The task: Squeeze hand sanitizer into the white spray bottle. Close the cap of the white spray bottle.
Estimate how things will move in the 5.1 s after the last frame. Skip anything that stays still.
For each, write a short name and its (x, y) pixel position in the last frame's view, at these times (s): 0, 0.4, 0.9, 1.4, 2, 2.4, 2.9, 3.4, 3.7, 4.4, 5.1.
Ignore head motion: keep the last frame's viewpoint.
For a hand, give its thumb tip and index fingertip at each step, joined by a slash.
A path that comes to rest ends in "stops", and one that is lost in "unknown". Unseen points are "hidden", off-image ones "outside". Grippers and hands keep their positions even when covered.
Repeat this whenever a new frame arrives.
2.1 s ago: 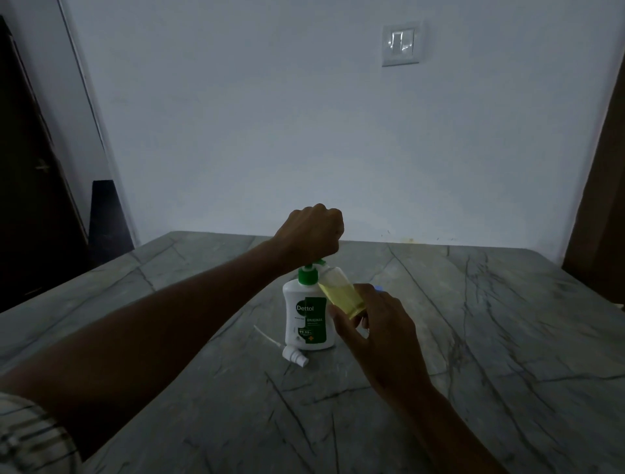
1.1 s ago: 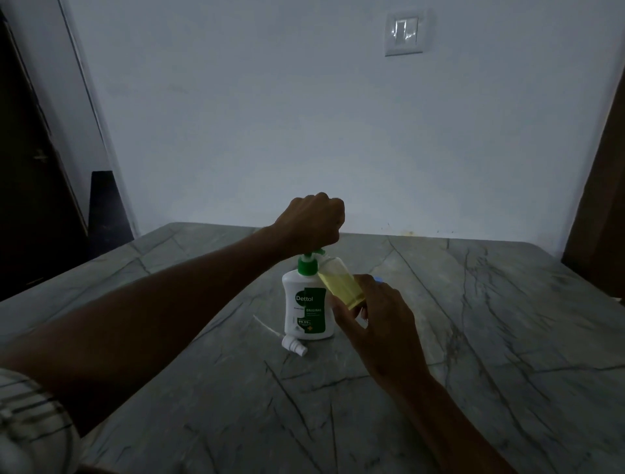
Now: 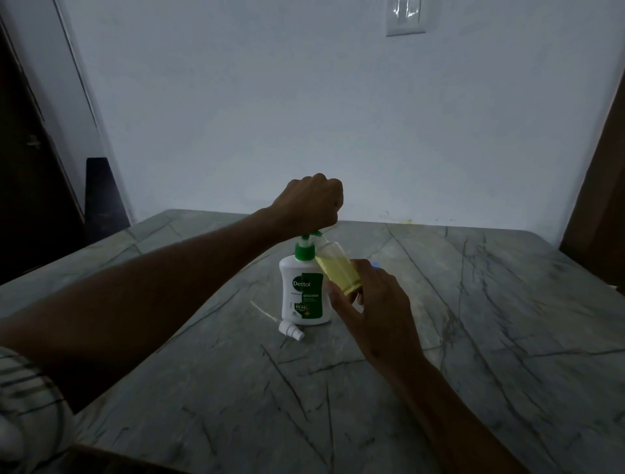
clear spray bottle with yellow liquid: (339, 267) (336, 270) (346, 267) (349, 266) (355, 260) (355, 263) (355, 329) (359, 362) (360, 363) (356, 371) (356, 371)
white spray cap with tube: (290, 330) (290, 330) (290, 330) (290, 330) (290, 330) (290, 330) (290, 330) (290, 330) (290, 330) (291, 335) (354, 235)
left hand: (319, 202)/(325, 208) (318, 201)/(324, 207) (316, 196)/(324, 202) (318, 195)/(324, 201) (308, 183)/(314, 185) (347, 259)/(345, 249) (363, 333)/(357, 311) (370, 366)/(363, 353) (369, 374)/(363, 338) (291, 336)/(299, 315) (351, 229)/(349, 229)
right hand: (329, 282)/(346, 266) (323, 284)/(341, 264) (334, 280)/(348, 266) (333, 279)/(351, 265) (343, 276)/(357, 264) (345, 269)/(357, 260) (350, 342)/(358, 333) (356, 375)/(356, 363) (352, 381)/(356, 359) (357, 381)/(380, 315) (462, 307)/(453, 278)

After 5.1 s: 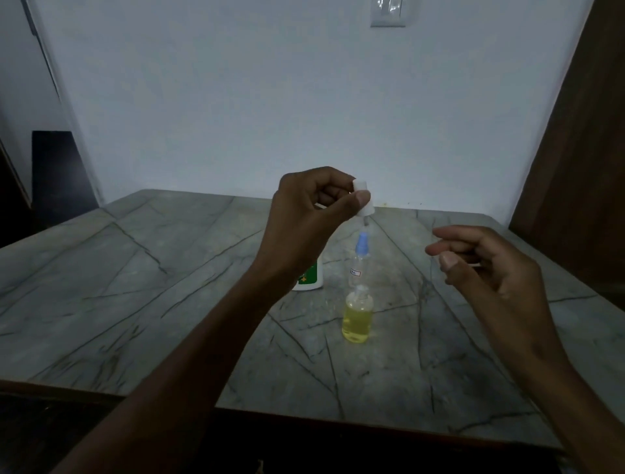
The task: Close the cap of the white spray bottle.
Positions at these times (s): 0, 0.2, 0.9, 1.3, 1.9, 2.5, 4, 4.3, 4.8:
clear spray bottle with yellow liquid: (357, 316) (357, 316) (357, 316) (357, 316) (360, 313) (360, 314) (362, 318) (362, 319) (406, 289)
white spray cap with tube: (363, 199) (361, 218) (371, 268) (366, 279) (364, 280) (365, 281) (368, 283) (368, 284) (409, 258)
left hand: (359, 195)/(356, 195) (359, 215)/(358, 214) (368, 268)/(366, 261) (363, 278)/(363, 276) (366, 314)/(365, 290) (365, 318)/(362, 288) (374, 323)/(363, 302) (370, 322)/(365, 296) (395, 288)/(394, 276)
right hand: (448, 256)/(441, 234) (456, 260)/(447, 240) (395, 273)/(390, 253) (366, 281)/(355, 254) (361, 283)/(361, 278) (365, 288)/(358, 286) (352, 290)/(370, 287) (359, 306)/(375, 299) (406, 283)/(411, 276)

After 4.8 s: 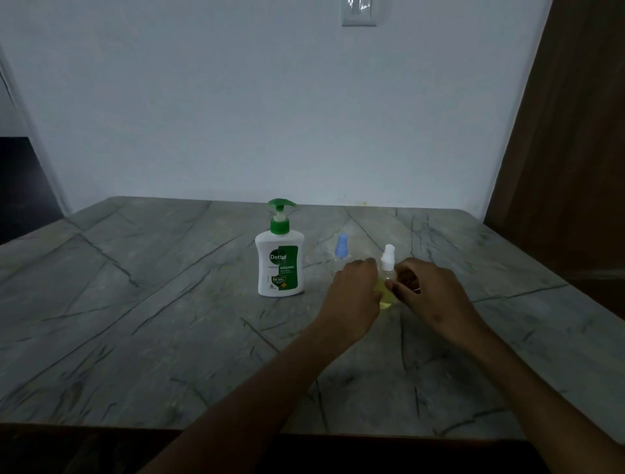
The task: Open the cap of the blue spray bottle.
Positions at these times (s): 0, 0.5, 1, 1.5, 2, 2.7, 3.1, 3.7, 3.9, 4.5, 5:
clear spray bottle with yellow liquid: (386, 290) (387, 280) hidden hidden hidden hidden (378, 268) stops
white spray cap with tube: (389, 258) (389, 250) (387, 245) stops
small clear spray bottle: (340, 265) (340, 265) (340, 265) (326, 288) (329, 326) (332, 331) (330, 343) (332, 343) (331, 342) (333, 338) (329, 337)
blue spray cap with tube: (342, 246) (342, 246) (342, 246) (342, 259) (347, 296) (350, 298) (329, 314) (346, 311) (354, 298) (350, 262) (346, 276)
left hand: (376, 289)/(374, 277) (378, 284)/(376, 267) (331, 313)/(328, 291) (338, 316)/(322, 280) (352, 333)/(337, 321) (354, 336)/(341, 323) (340, 339)/(339, 333) (345, 342)/(340, 327) (346, 344)/(345, 330) stops
right hand: (386, 283)/(391, 276) (390, 273)/(406, 249) (333, 252)/(331, 239) (330, 267)/(334, 265) (323, 302)/(343, 301) (327, 304)/(344, 304) (351, 305)/(335, 312) (353, 311)/(343, 309) (352, 313)/(341, 318) (341, 268)/(342, 253) (349, 290)/(344, 277)

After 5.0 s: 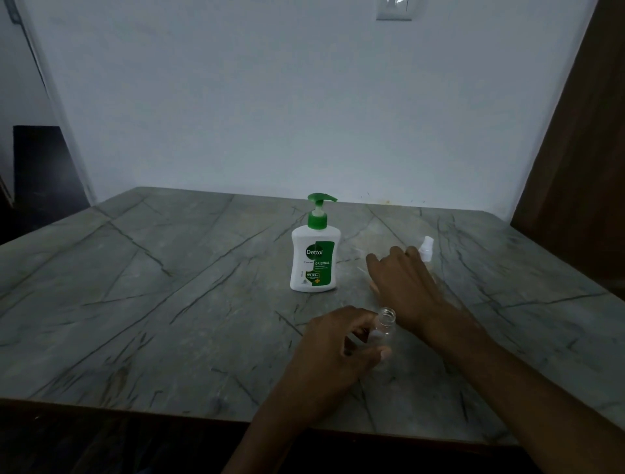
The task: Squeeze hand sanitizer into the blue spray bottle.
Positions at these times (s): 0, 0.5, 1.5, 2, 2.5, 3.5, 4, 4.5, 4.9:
small clear spray bottle: (380, 336) (379, 336) (379, 239) (361, 222) (356, 226) stops
blue spray cap with tube: (385, 275) (380, 288) hidden hidden hidden hidden hidden hidden hidden
left hand: (388, 343)/(388, 327) (388, 342)/(384, 329) (324, 152)/(325, 161) (324, 177)/(319, 182) (323, 195)/(321, 197) (328, 182)/(323, 185) (319, 179)/(318, 180) (321, 186)/(318, 187) (321, 190)/(317, 188)
right hand: (382, 290)/(378, 276) (391, 297)/(391, 294) (371, 261)/(379, 246) (354, 236)/(362, 227) (348, 237)/(356, 222) (354, 233)/(363, 215) (354, 236)/(366, 218) (355, 236)/(363, 223) (355, 241)/(364, 222)

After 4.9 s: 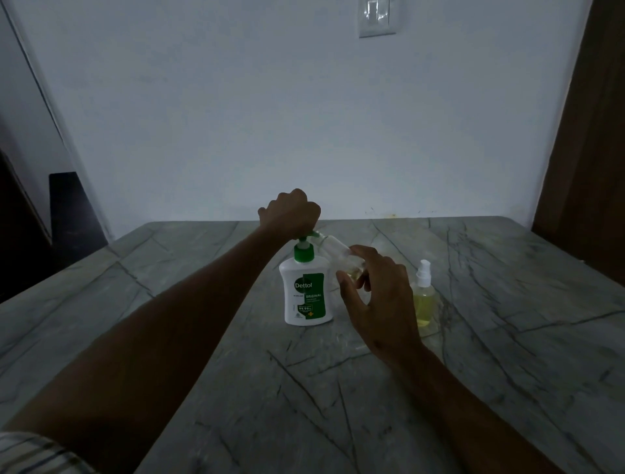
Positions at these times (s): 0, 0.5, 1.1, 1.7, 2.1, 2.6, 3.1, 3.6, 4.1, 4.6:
left hand: (309, 218)/(303, 216) (312, 220)/(307, 220) (317, 226)/(311, 229) (313, 220)/(306, 220) (313, 221)/(307, 222) (314, 220)/(309, 222) (316, 225)/(311, 225) (317, 226)/(312, 226) (318, 225)/(312, 227) (315, 221)/(309, 222)

